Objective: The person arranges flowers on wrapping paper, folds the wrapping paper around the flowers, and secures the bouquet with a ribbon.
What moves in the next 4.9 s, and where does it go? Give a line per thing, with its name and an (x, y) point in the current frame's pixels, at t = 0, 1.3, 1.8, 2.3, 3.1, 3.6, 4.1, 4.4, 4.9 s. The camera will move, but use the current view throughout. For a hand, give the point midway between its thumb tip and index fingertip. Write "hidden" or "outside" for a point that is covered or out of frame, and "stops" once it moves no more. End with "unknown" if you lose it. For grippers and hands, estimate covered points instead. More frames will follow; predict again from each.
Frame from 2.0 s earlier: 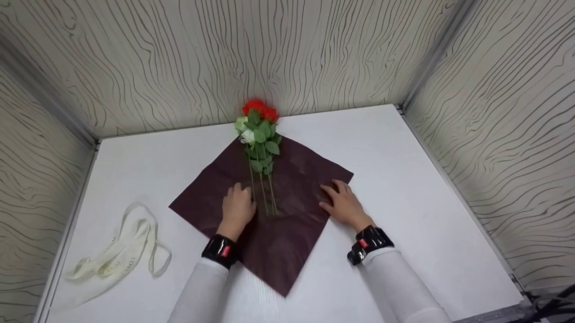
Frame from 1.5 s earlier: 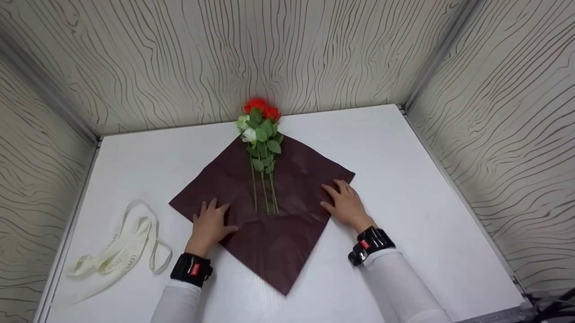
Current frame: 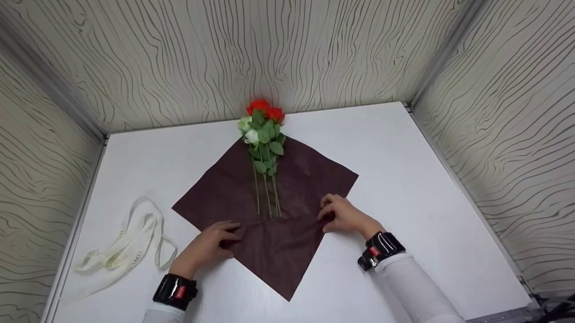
maroon and red wrapping paper: (270, 205) (269, 186) stops
left hand: (244, 254) (240, 218) (259, 241) (258, 246) (267, 239) (254, 241) (233, 246) (227, 248) (257, 237)
right hand: (327, 233) (325, 210) (323, 210) (324, 206) (281, 239) (299, 233) (334, 227) (341, 226) (320, 221)

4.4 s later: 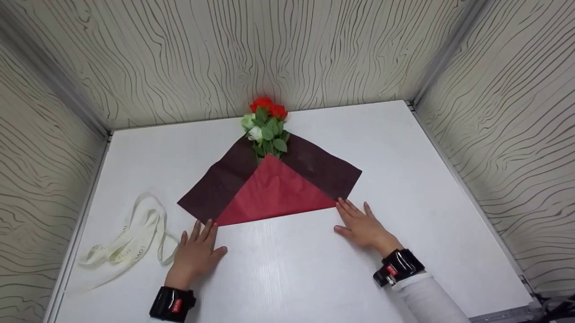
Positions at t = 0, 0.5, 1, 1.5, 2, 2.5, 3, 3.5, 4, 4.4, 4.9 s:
maroon and red wrapping paper: (272, 183) (273, 183) (272, 183) (272, 183) (273, 183) (273, 183) (273, 183) (275, 182) (275, 182) (281, 181) (288, 178)
left hand: (229, 244) (259, 234) (264, 237) (251, 236) (230, 214) (214, 215) (215, 214) (227, 208) (232, 204) (258, 210) (275, 222)
right hand: (343, 223) (322, 219) (311, 227) (318, 225) stops

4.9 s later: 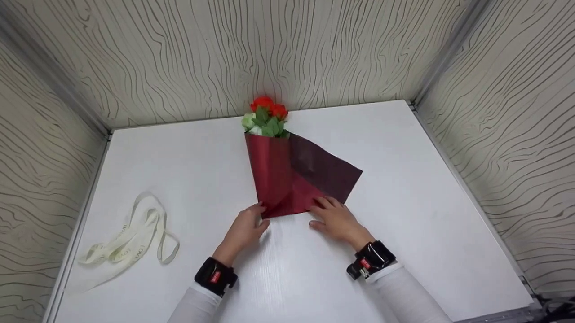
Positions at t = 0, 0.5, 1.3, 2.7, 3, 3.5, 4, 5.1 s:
bunch of red and white roses: (268, 135) (268, 135) (265, 138) (265, 156) stops
maroon and red wrapping paper: (288, 178) (289, 178) (287, 181) (288, 202) stops
left hand: (275, 222) (281, 229) (284, 242) (282, 255) (272, 228) (269, 220) (262, 200) (255, 180)
right hand: (315, 223) (315, 223) (327, 206) (294, 232) (290, 223) stops

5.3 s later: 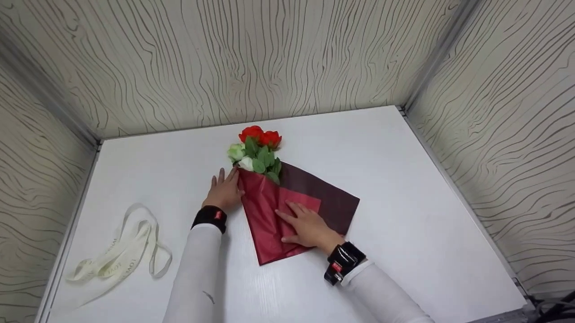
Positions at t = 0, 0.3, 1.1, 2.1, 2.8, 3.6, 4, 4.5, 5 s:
left hand: (248, 188) (249, 193) (257, 229) (262, 239) (264, 261) (262, 230) (258, 210) (261, 233) (262, 252)

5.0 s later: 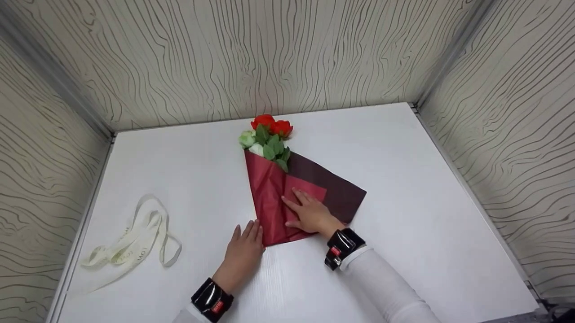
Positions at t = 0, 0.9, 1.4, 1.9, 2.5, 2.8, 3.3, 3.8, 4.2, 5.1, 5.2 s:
left hand: (269, 246) (267, 211) (263, 195) (260, 183) (260, 187) (281, 219) (294, 251) stops

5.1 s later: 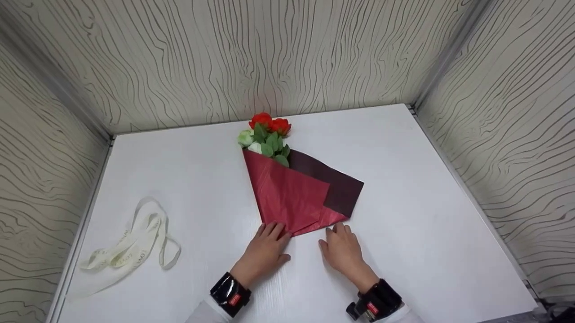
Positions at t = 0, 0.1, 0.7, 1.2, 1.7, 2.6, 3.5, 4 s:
bunch of red and white roses: (266, 149) (266, 149) (266, 149) (266, 149) (266, 149) (266, 149) (275, 150) (278, 152)
maroon and red wrapping paper: (290, 191) (290, 191) (290, 190) (284, 188) (274, 187) (266, 190) (269, 196) (267, 196)
left hand: (297, 251) (297, 251) (297, 251) (295, 250) (291, 254) (282, 237) (283, 246) (281, 242)
right hand: (333, 245) (332, 244) (325, 239) (313, 237) (301, 237) (295, 238) (297, 231) (288, 237)

